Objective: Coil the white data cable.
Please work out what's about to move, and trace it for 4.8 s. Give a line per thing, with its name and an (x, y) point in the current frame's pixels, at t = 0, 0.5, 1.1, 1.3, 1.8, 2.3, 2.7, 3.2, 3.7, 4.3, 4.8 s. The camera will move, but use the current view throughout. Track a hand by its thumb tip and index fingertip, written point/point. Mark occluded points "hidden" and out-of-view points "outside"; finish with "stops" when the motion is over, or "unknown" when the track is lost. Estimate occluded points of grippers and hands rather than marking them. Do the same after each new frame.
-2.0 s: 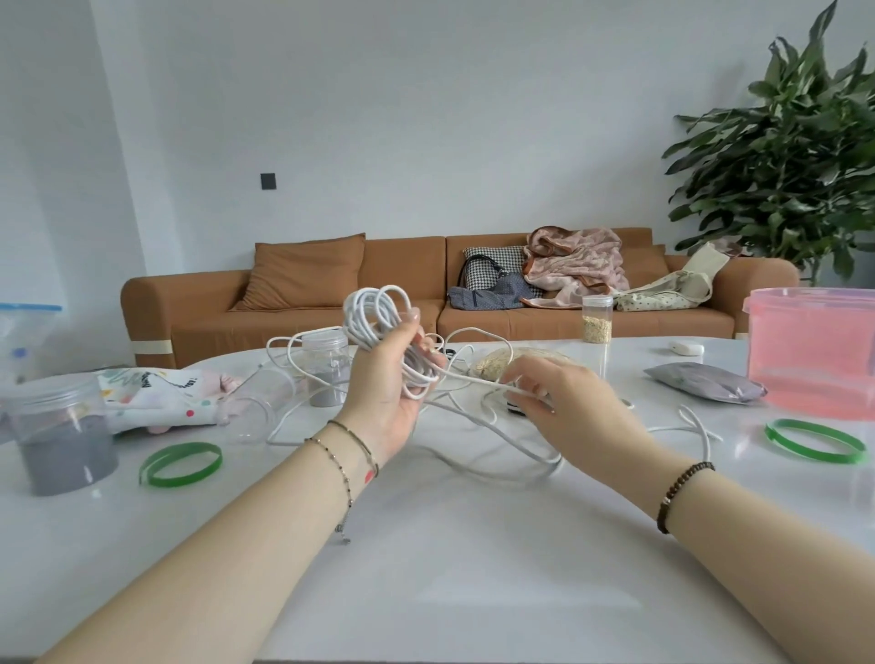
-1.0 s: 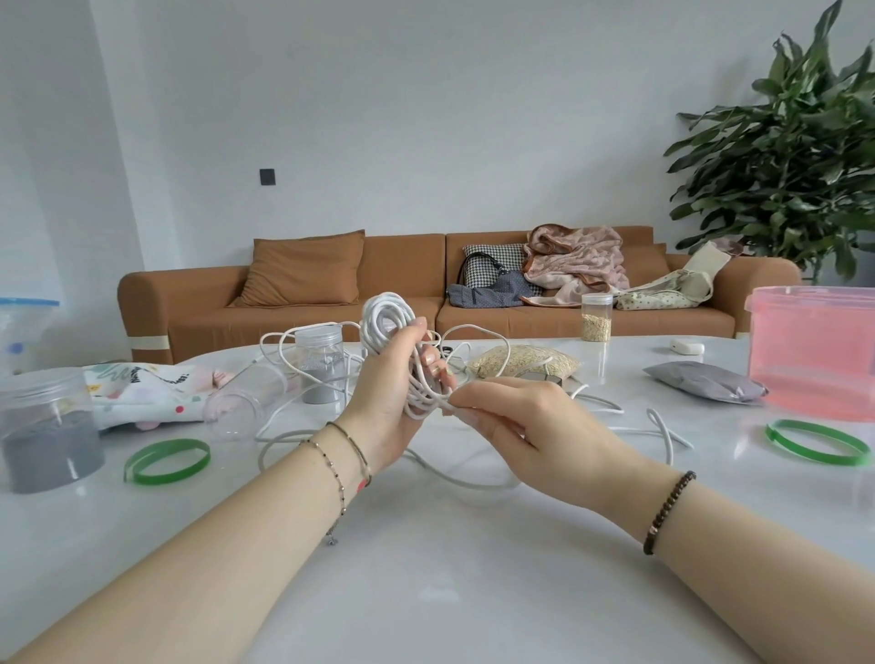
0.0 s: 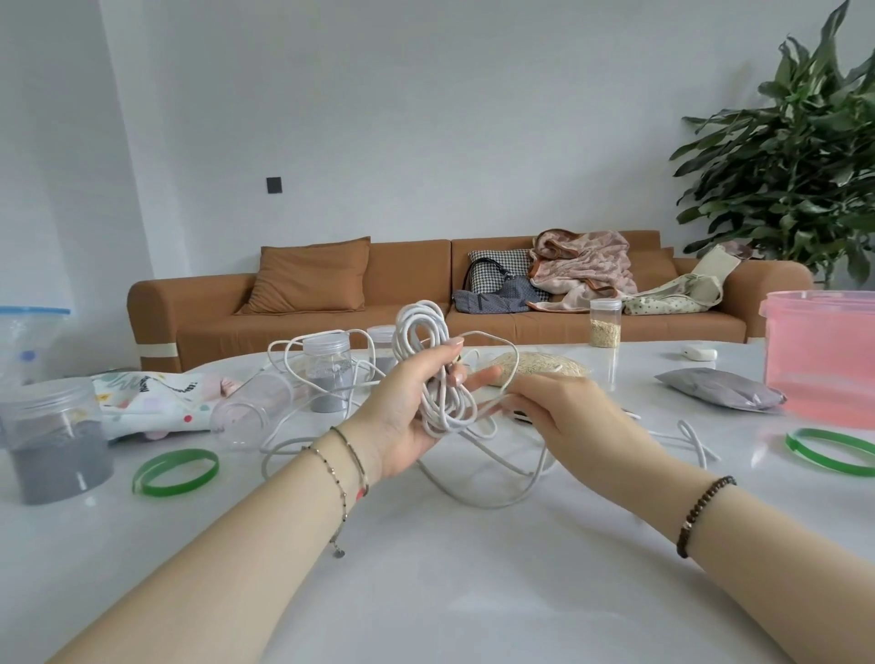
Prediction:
white data cable: (432, 370) (441, 380) (456, 387) (412, 358) (323, 346) (384, 351) (433, 396) (459, 398) (373, 363) (411, 375) (401, 369)
left hand: (467, 347)/(460, 360) (477, 361)/(494, 377) (487, 400)/(472, 410) (443, 364)/(434, 370) (362, 340)/(354, 352) (419, 347)/(413, 352) (466, 376)/(467, 383) (497, 386)/(493, 409) (404, 353)/(407, 364) (423, 330)/(433, 373) (430, 365)/(423, 385)
right hand: (509, 395)/(512, 414) (506, 392)/(515, 404) (515, 424)/(586, 416) (551, 412)/(608, 416) (541, 399)/(605, 417) (544, 359)/(560, 375) (493, 352)/(515, 380) (492, 353)/(505, 369) (503, 343)/(508, 369) (479, 379)/(487, 397) (440, 414)/(458, 436)

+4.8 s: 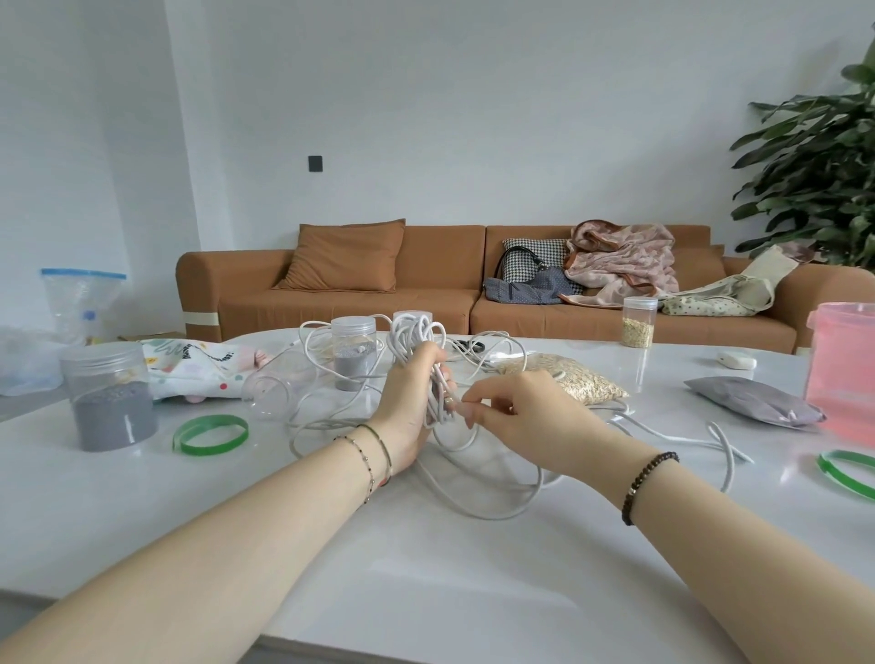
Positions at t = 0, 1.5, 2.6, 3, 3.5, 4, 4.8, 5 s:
white data cable: (421, 356) (454, 388) (368, 326) (424, 350) (355, 355) (451, 370) (412, 353) (398, 362)
left hand: (450, 354)/(441, 374) (485, 379)/(493, 391) (393, 326)/(394, 335) (450, 347)/(444, 365) (372, 335)/(381, 352) (487, 362)/(493, 368) (437, 349)/(427, 349) (425, 343)/(410, 359)
right hand: (456, 403)/(471, 426) (487, 387)/(514, 384) (611, 346)/(668, 362) (565, 388)/(563, 340) (481, 402)/(488, 316) (533, 323)/(528, 335) (483, 365)/(473, 370) (480, 364)/(480, 388)

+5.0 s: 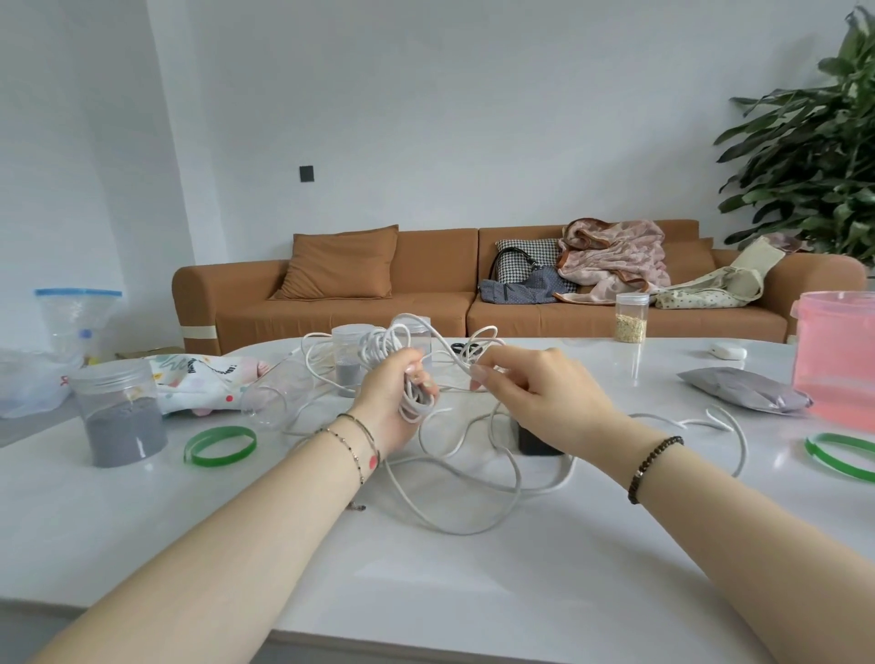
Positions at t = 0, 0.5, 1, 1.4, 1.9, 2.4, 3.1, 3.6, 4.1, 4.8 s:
white data cable: (399, 367) (438, 368) (428, 371) (390, 351) (407, 360) (435, 375) (451, 382) (422, 360) (440, 370) (441, 368)
left hand: (424, 348)/(410, 364) (484, 348)/(469, 383) (443, 376)/(432, 379) (416, 335)/(418, 358) (427, 331)/(420, 343) (468, 372)/(464, 373) (474, 398)/(479, 388) (445, 383)/(436, 370) (461, 400)/(457, 383) (474, 368)/(478, 365)
right hand: (478, 366)/(480, 389) (459, 400)/(469, 410) (456, 412)/(457, 412) (451, 418)/(473, 440) (464, 409)/(493, 419) (471, 407)/(523, 405) (474, 390)/(523, 367) (578, 304)/(615, 366) (612, 329)/(646, 366) (516, 338)/(517, 355)

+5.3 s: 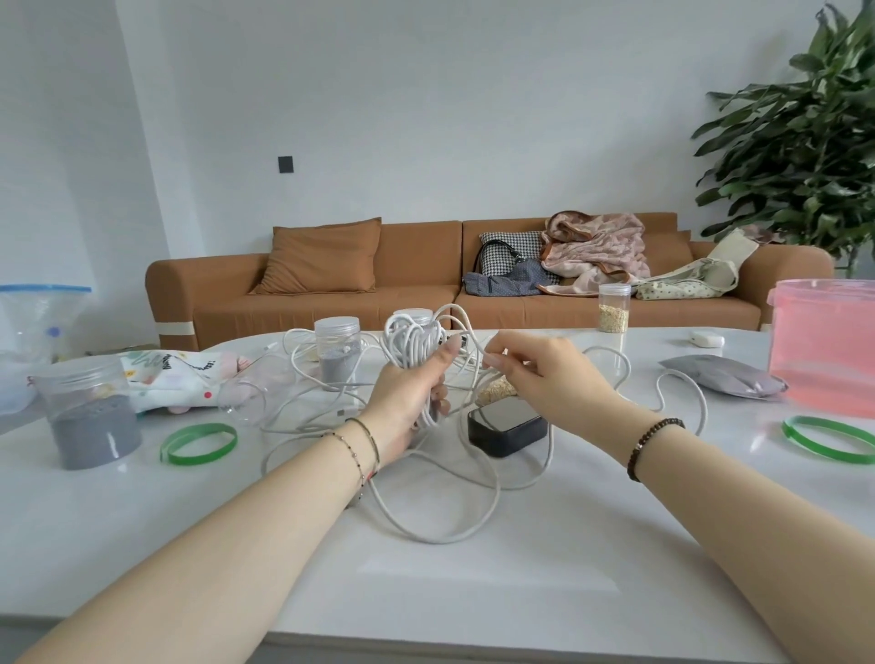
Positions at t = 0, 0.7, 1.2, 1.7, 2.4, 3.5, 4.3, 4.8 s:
white data cable: (417, 349) (378, 335) (427, 358) (429, 363) (396, 342) (378, 343) (394, 346) (433, 367)
clear bag of oats: (498, 387) (498, 387) (498, 381) (539, 318) (613, 330) stops
left hand: (464, 335)/(450, 378) (417, 348)/(422, 354) (458, 383)/(437, 389) (457, 384)/(432, 378) (428, 330)/(428, 358) (394, 309)/(403, 343) (429, 330)/(421, 341) (466, 355)/(488, 370)
right hand: (490, 353)/(491, 366) (467, 358)/(472, 386) (504, 378)/(515, 348) (564, 317)/(551, 297) (434, 381)/(449, 390) (456, 336)/(481, 372) (464, 366)/(464, 369) (457, 362)/(517, 345)

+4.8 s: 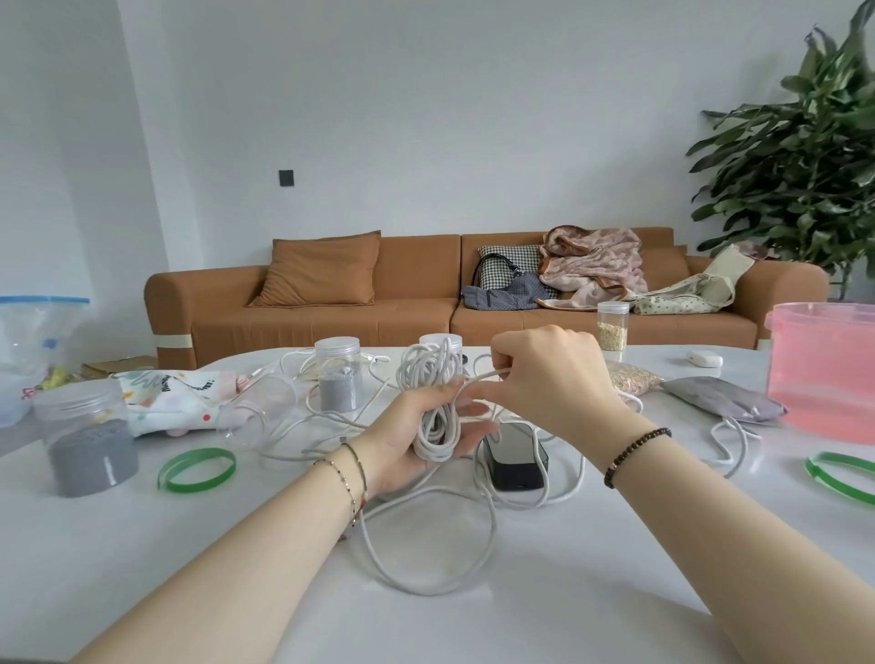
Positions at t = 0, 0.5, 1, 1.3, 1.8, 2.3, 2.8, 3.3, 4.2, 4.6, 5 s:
white data cable: (433, 394) (391, 366) (396, 364) (416, 371) (407, 374) (412, 378) (409, 380) (404, 370) (340, 371) (390, 363) (417, 374)
left hand: (466, 382)/(489, 398) (426, 355)/(420, 362) (431, 356)/(430, 366) (453, 383)/(447, 387) (435, 390)/(435, 399) (443, 346)/(447, 390) (430, 356)/(454, 383) (422, 335)/(451, 371) (361, 352)/(360, 357) (414, 344)/(414, 348) (447, 370)/(457, 375)
right hand: (457, 390)/(518, 373) (485, 355)/(506, 371) (478, 339)/(488, 360) (484, 321)/(488, 338) (444, 380)/(434, 370) (449, 378)/(445, 370) (433, 402)/(423, 392) (431, 393)/(418, 388) (420, 420)/(428, 430) (447, 400)/(467, 410) (465, 387)/(499, 393)

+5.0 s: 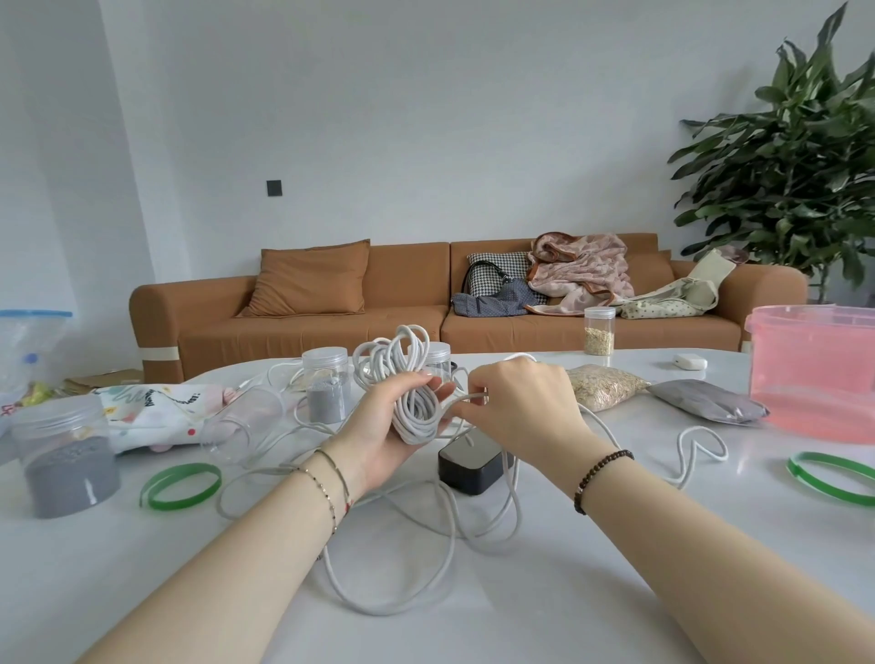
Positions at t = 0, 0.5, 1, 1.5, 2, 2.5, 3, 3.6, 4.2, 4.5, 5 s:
white data cable: (405, 383) (419, 392) (410, 390) (357, 388) (376, 395) (420, 412) (387, 394) (403, 399) (399, 393) (385, 388) (343, 382)
left hand: (435, 379)/(444, 384) (451, 397)/(461, 396) (437, 400)/(441, 420) (384, 377)/(383, 376) (417, 390)/(410, 395) (455, 428)/(456, 429) (421, 398)/(413, 400) (446, 411)/(436, 404) (424, 407)/(419, 404) (415, 407)/(415, 401) (381, 385)/(370, 384)
right hand: (453, 395)/(487, 400) (483, 385)/(463, 380) (475, 388)/(509, 397) (458, 361)/(483, 392) (480, 348)/(475, 358) (481, 337)/(477, 346) (445, 376)/(428, 366) (444, 386)/(438, 390) (422, 407)/(425, 411) (419, 412)/(429, 419) (413, 418)/(404, 406)

